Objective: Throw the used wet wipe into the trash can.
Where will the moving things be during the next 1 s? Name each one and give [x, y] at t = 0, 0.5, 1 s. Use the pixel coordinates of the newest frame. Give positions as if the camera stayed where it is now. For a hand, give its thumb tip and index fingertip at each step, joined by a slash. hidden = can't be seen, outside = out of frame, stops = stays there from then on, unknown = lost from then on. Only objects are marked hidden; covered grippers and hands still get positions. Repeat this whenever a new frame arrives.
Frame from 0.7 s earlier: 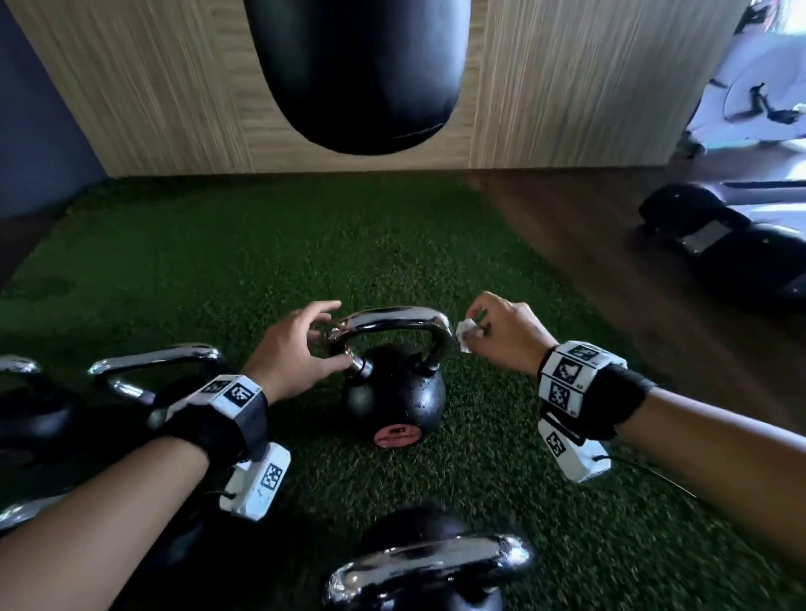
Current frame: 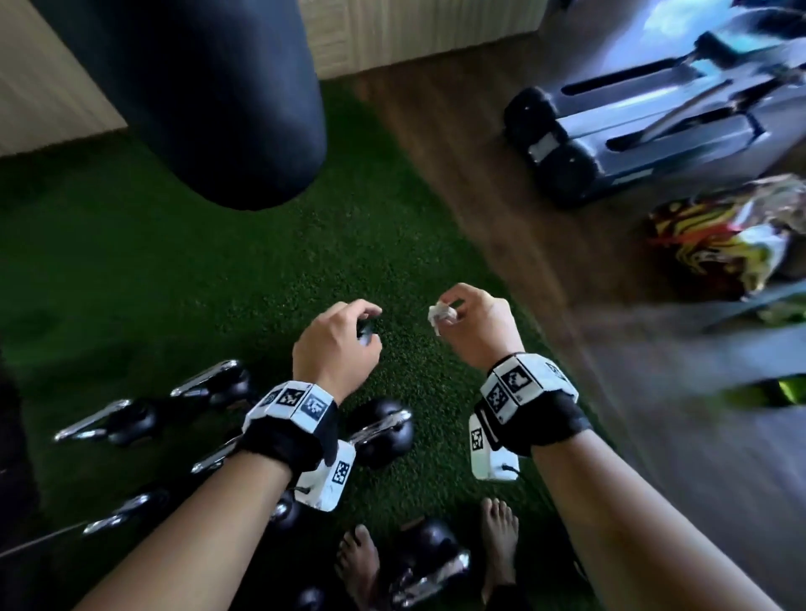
crumpled white wet wipe: [441, 315] outside outside
left hand: [381, 337]/[387, 314] [766, 575]/[769, 538] outside
right hand: [444, 319]/[446, 310] outside outside

